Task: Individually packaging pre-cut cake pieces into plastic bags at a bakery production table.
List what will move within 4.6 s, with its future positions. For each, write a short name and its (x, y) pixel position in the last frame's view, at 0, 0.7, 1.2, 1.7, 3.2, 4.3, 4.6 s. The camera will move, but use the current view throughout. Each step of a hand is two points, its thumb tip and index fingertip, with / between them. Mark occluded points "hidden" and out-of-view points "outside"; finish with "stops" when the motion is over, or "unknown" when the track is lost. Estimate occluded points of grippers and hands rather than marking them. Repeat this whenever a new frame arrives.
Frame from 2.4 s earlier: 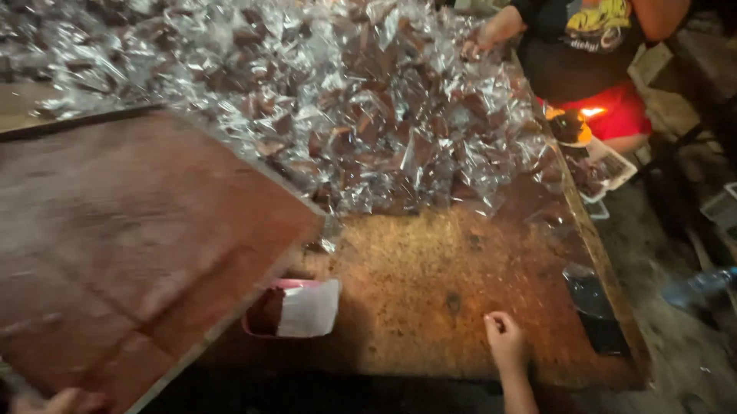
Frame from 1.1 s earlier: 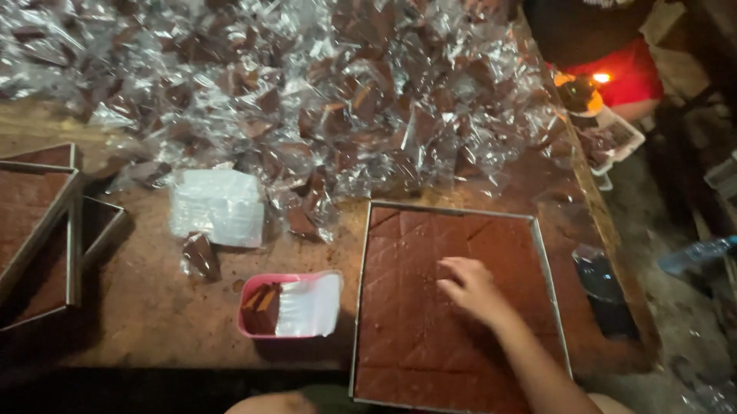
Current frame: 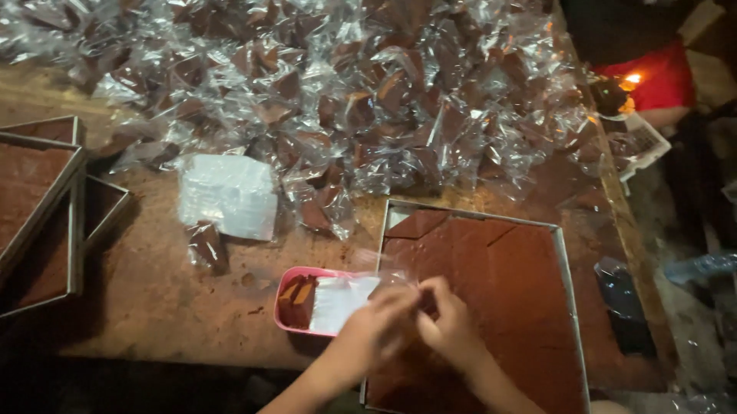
chocolate cake piece: (412, 224) (406, 227) (441, 322) hidden hidden hidden hidden
chocolate cake piece: hidden hidden (435, 229) (416, 225) hidden hidden hidden
chocolate cake piece: hidden hidden hidden hidden hidden (412, 244) (401, 318)
clear plastic bag: hidden (356, 306) (440, 322) hidden hidden hidden hidden
clear plastic bag: hidden hidden hidden hidden hidden (364, 301) (391, 301)
left hand: (395, 331)/(414, 300) (360, 322)/(359, 317) (428, 359)/(432, 322) (367, 319)/(361, 324) (359, 317)/(371, 298) (355, 318)/(373, 298) (387, 333)/(404, 284)
right hand: (413, 313)/(414, 288) (406, 233)/(407, 219) (450, 318)/(438, 312) (408, 230)/(412, 224) (416, 266)/(413, 257) (413, 258)/(411, 242) (422, 333)/(402, 304)

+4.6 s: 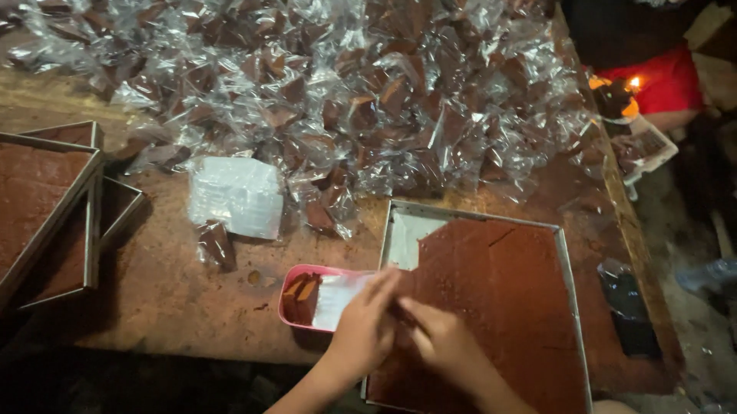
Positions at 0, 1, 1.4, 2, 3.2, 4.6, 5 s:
chocolate cake piece: hidden (395, 290) (394, 305) (433, 337) hidden hidden hidden
clear plastic bag: hidden (366, 292) (385, 292) (433, 337) hidden hidden hidden
clear plastic bag: hidden hidden hidden hidden hidden (357, 300) (396, 297)
left hand: (385, 326)/(401, 277) (363, 313)/(378, 275) (387, 314)/(391, 265) (414, 352)/(420, 331) (380, 315)/(400, 277) (360, 314)/(366, 307) (412, 360)/(425, 331)
right hand: (419, 326)/(400, 297) (420, 315)/(392, 290) (412, 351)/(404, 314) (453, 328)/(436, 322) (423, 354)/(407, 332) (404, 299)/(403, 295) (422, 320)/(414, 296)

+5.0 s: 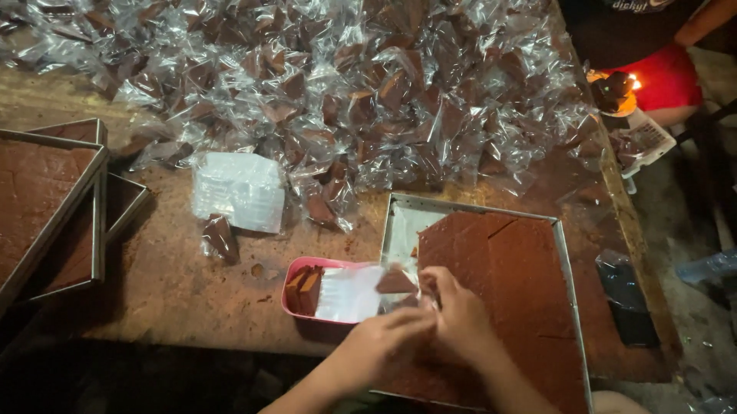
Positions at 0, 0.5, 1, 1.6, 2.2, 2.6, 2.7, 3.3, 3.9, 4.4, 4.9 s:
chocolate cake piece: hidden hidden hidden hidden (391, 292) (396, 250) hidden hidden hidden hidden hidden
chocolate cake piece: hidden hidden hidden hidden hidden hidden hidden hidden (393, 373) (385, 366) (395, 297)
clear plastic bag: hidden hidden hidden (361, 288) (369, 274) (391, 246) hidden hidden hidden hidden hidden
clear plastic bag: hidden hidden hidden hidden hidden hidden (359, 285) (371, 274) hidden hidden hidden
clear plastic bag: hidden hidden hidden hidden hidden hidden hidden hidden (361, 289) (363, 287) (377, 283)
left hand: (414, 343)/(427, 315) (376, 312)/(375, 309) (365, 308)/(384, 276) (377, 310)/(371, 309) (388, 311)/(394, 269) (382, 306)/(379, 288) (376, 311)/(375, 304) (383, 302)/(391, 265) (379, 309)/(372, 309) (369, 293)/(380, 282) (383, 310)/(392, 274)
right hand: (424, 306)/(416, 284) (408, 319)/(395, 311) (406, 321)/(393, 295) (401, 300)/(405, 286) (412, 322)/(393, 296) (437, 303)/(418, 286) (421, 313)/(398, 298) (418, 324)/(396, 290) (402, 317)/(392, 304) (389, 382)/(381, 344) (427, 330)/(409, 298)

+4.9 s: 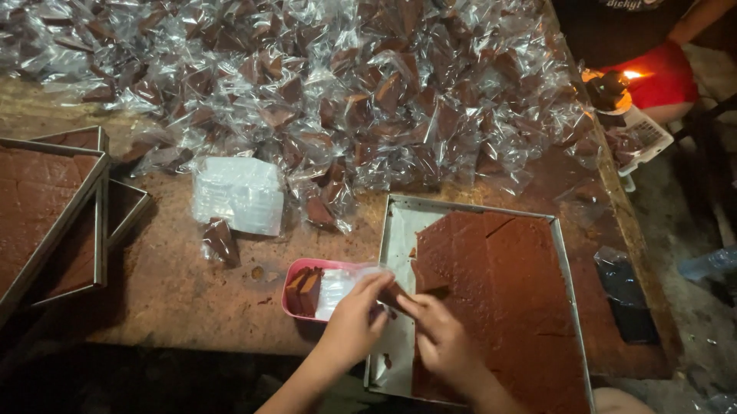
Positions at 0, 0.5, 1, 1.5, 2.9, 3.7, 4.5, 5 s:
chocolate cake piece: (391, 296) (407, 280) hidden hidden hidden hidden hidden hidden
chocolate cake piece: hidden hidden (428, 277) (405, 308) hidden hidden hidden hidden
chocolate cake piece: hidden hidden hidden hidden hidden (476, 249) (373, 225) hidden
clear plastic bag: (374, 283) (406, 280) hidden hidden hidden hidden hidden hidden
clear plastic bag: hidden hidden (356, 292) (377, 285) hidden hidden hidden hidden
clear plastic bag: hidden hidden hidden hidden hidden (359, 286) (373, 225) hidden
left hand: (380, 309)/(389, 273) (420, 345)/(435, 317) (366, 303)/(366, 298) (383, 312)/(399, 277) (395, 316)/(415, 285) (365, 307)/(380, 300) (375, 298)/(381, 303) (356, 308)/(371, 285)
right hand: (424, 328)/(405, 296) (413, 318)/(407, 319) (428, 294)/(427, 256) (405, 320)/(406, 314) (422, 294)/(413, 274) (470, 263)/(472, 245) (465, 281)/(429, 251) (465, 224)/(464, 207)

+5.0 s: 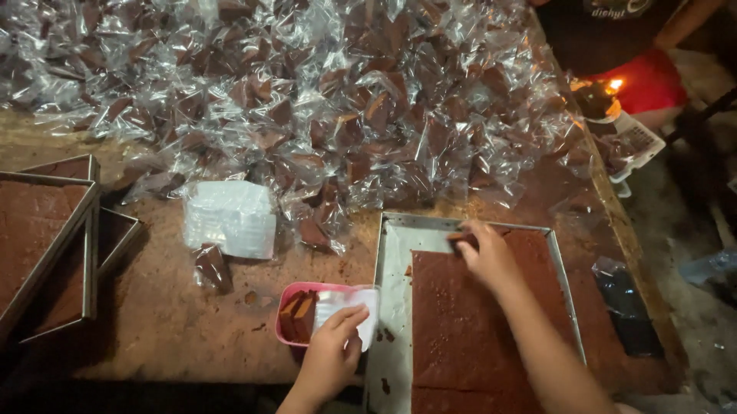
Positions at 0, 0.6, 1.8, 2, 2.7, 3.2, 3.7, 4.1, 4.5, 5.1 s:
chocolate cake piece: (461, 239) (416, 319) hidden hidden hidden hidden hidden hidden hidden hidden
chocolate cake piece: hidden hidden (403, 315) (433, 336) hidden hidden hidden hidden hidden hidden
chocolate cake piece: hidden hidden hidden hidden (446, 270) (434, 311) hidden hidden hidden hidden
chocolate cake piece: hidden hidden hidden hidden hidden hidden (423, 294) (422, 306) (425, 333) hidden
clear plastic bag: (355, 310) (399, 310) hidden hidden hidden hidden hidden hidden hidden hidden
clear plastic bag: hidden hidden (380, 304) (433, 341) hidden hidden hidden hidden hidden hidden
clear plastic bag: hidden hidden hidden hidden (358, 311) (432, 309) hidden hidden hidden hidden
clear plastic bag: hidden hidden hidden hidden hidden hidden (354, 315) (363, 308) (423, 331) hidden
left hand: (353, 336)/(368, 312) (411, 347)/(415, 305) (401, 311)/(412, 314) (400, 338)/(410, 318) (370, 332)/(382, 318) (424, 358)/(444, 344) (356, 339)/(368, 327) (366, 332)/(384, 300) (400, 362)/(429, 342) (361, 332)/(367, 324)
right hand: (462, 245)/(461, 227) (416, 335)/(412, 293) (413, 324)/(409, 312) (443, 326)/(414, 320) (443, 282)/(451, 253) (453, 326)/(430, 312) (408, 311)/(415, 280) (412, 319)/(421, 301) (441, 334)/(427, 329) (445, 307)/(428, 298)

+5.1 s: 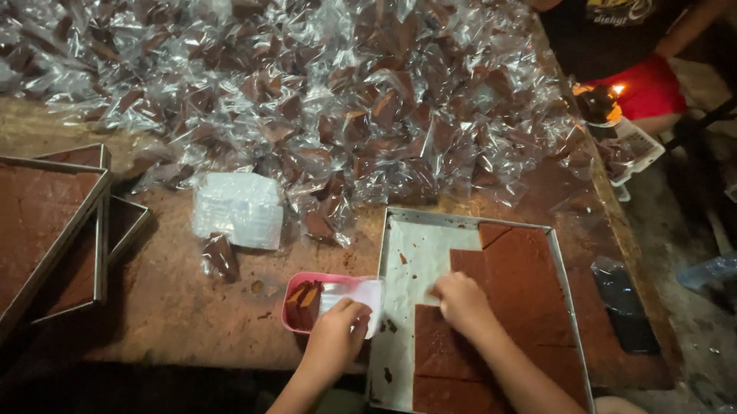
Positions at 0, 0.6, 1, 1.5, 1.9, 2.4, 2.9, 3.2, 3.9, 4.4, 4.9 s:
chocolate cake piece: (443, 294) (439, 322) hidden hidden hidden hidden hidden hidden hidden hidden hidden
chocolate cake piece: hidden hidden hidden (394, 307) (412, 311) hidden hidden hidden hidden hidden hidden
chocolate cake piece: hidden hidden hidden hidden hidden (438, 343) (431, 334) (435, 291) (419, 328) (431, 312) (465, 312)
clear plastic bag: (359, 304) (439, 322) hidden hidden hidden hidden hidden hidden hidden hidden hidden
clear plastic bag: hidden hidden (357, 303) (376, 297) (410, 310) hidden hidden hidden hidden hidden hidden
clear plastic bag: hidden hidden hidden hidden hidden (357, 301) (366, 301) (369, 304) (388, 326) (374, 304) (376, 303)
left hand: (365, 319)/(371, 312) (411, 335)/(424, 322) (367, 322)/(368, 315) (381, 319)/(395, 283) (380, 328)/(383, 313) (365, 320)/(376, 307) (376, 328)/(395, 304) (379, 334)/(398, 308) (406, 353)/(425, 334) (372, 334)/(397, 306) (373, 336)/(397, 306)
right hand: (447, 297)/(430, 288) (455, 322)/(435, 302) (418, 324)/(423, 301) (420, 345)/(399, 313) (449, 332)/(414, 304) (455, 335)/(447, 320) (440, 334)/(427, 319) (448, 309)/(452, 296) (443, 352)/(432, 335) (448, 324)/(444, 307) (462, 328)/(459, 315)

